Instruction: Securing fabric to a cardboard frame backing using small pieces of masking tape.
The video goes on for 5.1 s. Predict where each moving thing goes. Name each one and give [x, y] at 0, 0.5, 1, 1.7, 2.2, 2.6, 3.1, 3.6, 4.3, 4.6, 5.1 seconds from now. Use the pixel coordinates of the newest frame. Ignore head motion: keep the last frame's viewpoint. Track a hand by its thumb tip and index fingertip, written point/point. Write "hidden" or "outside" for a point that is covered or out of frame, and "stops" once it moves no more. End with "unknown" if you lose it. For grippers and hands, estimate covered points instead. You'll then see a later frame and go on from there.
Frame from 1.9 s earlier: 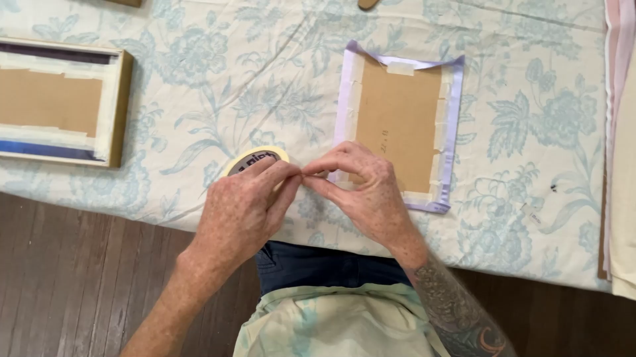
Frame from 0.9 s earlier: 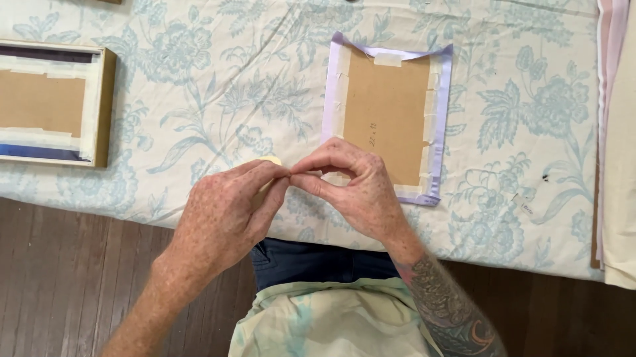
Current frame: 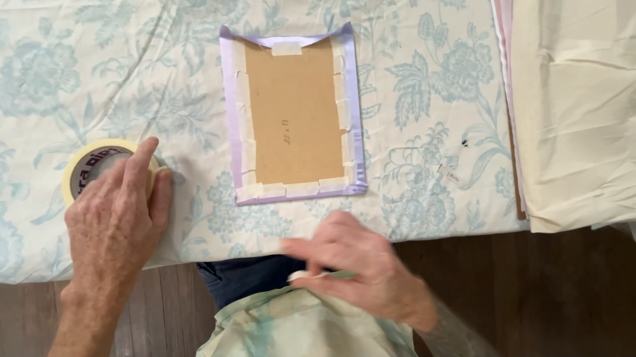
short strip of masking tape: [298, 277] [361, 223] [360, 200] [357, 181] [353, 183] [351, 184] [353, 183] [353, 181] [353, 182] stops
left hand: [167, 174]/[150, 140] [368, 232]/[358, 213] [354, 201]/[354, 194] [353, 175]/[350, 175] [338, 179]/[352, 167] [335, 175]/[350, 163] [336, 176]/[352, 161] [339, 178]/[351, 161] [346, 181]/[353, 169] [343, 177]/[355, 173] [358, 179]/[345, 176]
right hand: [293, 283]/[286, 242] [361, 226]/[364, 226] [364, 204]/[367, 202] [368, 182]/[368, 179] [361, 181]/[365, 181] [359, 181]/[363, 178] [361, 181]/[361, 177] [361, 178]/[359, 174] [359, 184]/[361, 175] [359, 185]/[367, 178] [360, 186]/[368, 178]

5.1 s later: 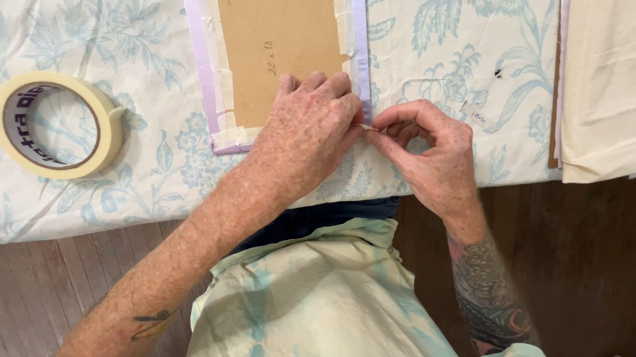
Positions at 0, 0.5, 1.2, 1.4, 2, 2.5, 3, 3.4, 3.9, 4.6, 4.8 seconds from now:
left hand: [364, 125]/[349, 122] [328, 123]/[351, 113] [341, 118]/[351, 120] [353, 120]/[349, 126] [344, 117]/[344, 126] [347, 118]/[340, 122] [343, 111]/[329, 123] [341, 111]/[328, 121] [350, 122]/[340, 100] [349, 124]/[340, 103] [354, 126]/[340, 100]

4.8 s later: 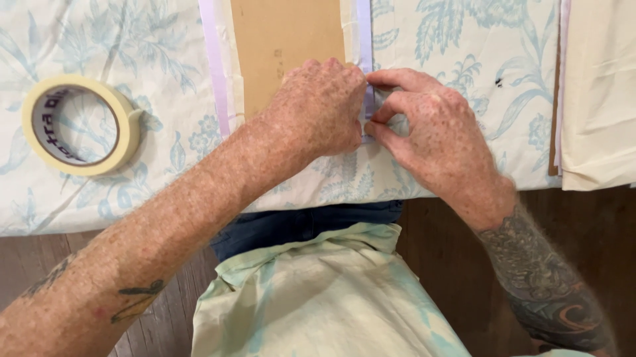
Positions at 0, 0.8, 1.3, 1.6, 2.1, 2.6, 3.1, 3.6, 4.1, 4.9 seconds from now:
short strip of masking tape: [363, 129] [363, 126] [368, 124] [366, 121] [369, 120] stops
left hand: [359, 127]/[346, 102] [345, 106]/[340, 110] [351, 148]/[366, 134] [368, 151]/[369, 120] [380, 182]/[364, 126] [390, 181]/[376, 116] [393, 187]/[380, 117] [387, 184]/[370, 128] [365, 128]/[372, 114] [354, 128]/[360, 128]
right hand: [369, 125]/[379, 130] [374, 124]/[380, 128] [374, 121]/[382, 124] [374, 118]/[385, 126] [376, 120]/[382, 116] [405, 138]/[404, 127] [405, 130]/[404, 114] [399, 124]/[394, 113] [390, 129]/[383, 116] [385, 121]/[387, 122]

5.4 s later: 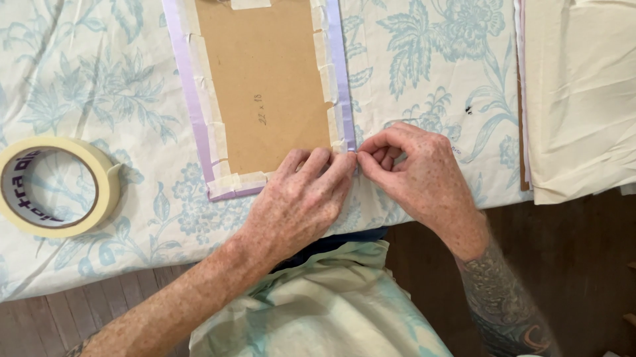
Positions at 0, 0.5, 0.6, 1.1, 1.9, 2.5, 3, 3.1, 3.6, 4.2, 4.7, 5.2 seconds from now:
short strip of masking tape: [350, 158] [351, 159] [351, 160] [352, 161] hidden hidden hidden hidden [339, 166] stops
small crumpled tape scrap: hidden hidden hidden hidden hidden [419, 210] [430, 218] [432, 220] [442, 228] [456, 245] [466, 258] [474, 228]
left hand: [334, 170]/[337, 170] [341, 173]/[345, 157] [339, 178]/[350, 150] [344, 172]/[347, 154] [341, 173]/[342, 161] [328, 177]/[357, 152] [323, 188]/[353, 160] [327, 191]/[355, 162] [311, 216]/[330, 192] [346, 236]/[355, 220] [305, 213]/[322, 193] [326, 194]/[339, 179]
right hand: [363, 155]/[363, 159] [358, 152]/[365, 156] [357, 152]/[366, 158] [364, 153]/[362, 156] [358, 153]/[366, 161] [420, 208]/[431, 209] [446, 262]/[436, 239] [461, 265]/[461, 241] [463, 243]/[453, 211] [478, 257]/[464, 238] [468, 253]/[471, 249] [468, 241]/[476, 227]

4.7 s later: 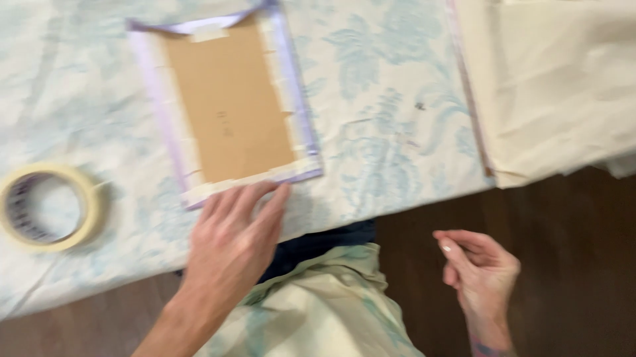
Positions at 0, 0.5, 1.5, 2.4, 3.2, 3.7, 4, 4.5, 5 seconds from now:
cardboard backing covered in lilac fabric: [229, 107] [229, 107] [229, 107] [229, 107] [229, 107] [229, 107] [231, 111] [216, 111] [297, 213]
small crumpled tape scrap: [444, 246] [439, 212] hidden [234, 278] [107, 203] [19, 151] stops
left hand: [273, 209]/[284, 188] [294, 191]/[302, 175] [312, 253]/[326, 236] [207, 279]/[212, 275] outside [213, 257]/[235, 220] [245, 235]/[256, 199] [259, 233]/[262, 197] [238, 209]/[243, 160]
right hand: [444, 240]/[447, 237] [435, 225]/[439, 210] [320, 281]/[326, 256] [166, 321]/[152, 295] [100, 240]/[58, 213] [25, 69]/outside [196, 11]/[205, 19] [179, 16]/[177, 20] unknown

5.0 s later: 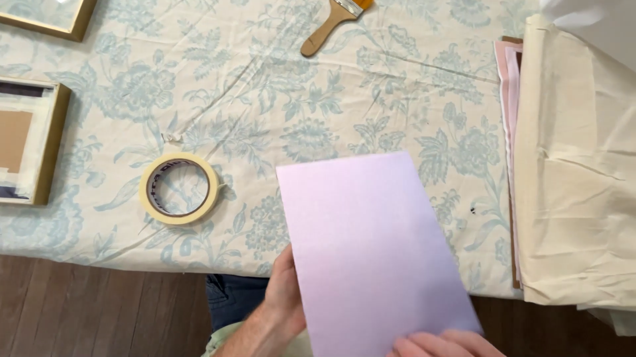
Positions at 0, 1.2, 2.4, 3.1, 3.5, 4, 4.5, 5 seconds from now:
roll of masking tape: [179, 188] [179, 188] [179, 188] [185, 204] [194, 204] [220, 198] [199, 208] [185, 186]
cardboard backing covered in lilac fabric: [373, 258] [369, 232] [337, 172] stops
short strip of masking tape: hidden hidden hidden hidden [242, 206] [265, 195] [255, 206] [331, 297]
left hand: [338, 238]/[341, 203] [343, 222]/[344, 190] [304, 121]/[303, 89] [208, 228]/[212, 179] [220, 220]/[241, 191] [246, 199]/[246, 196] [233, 204]/[239, 205] [229, 196]/[217, 152]

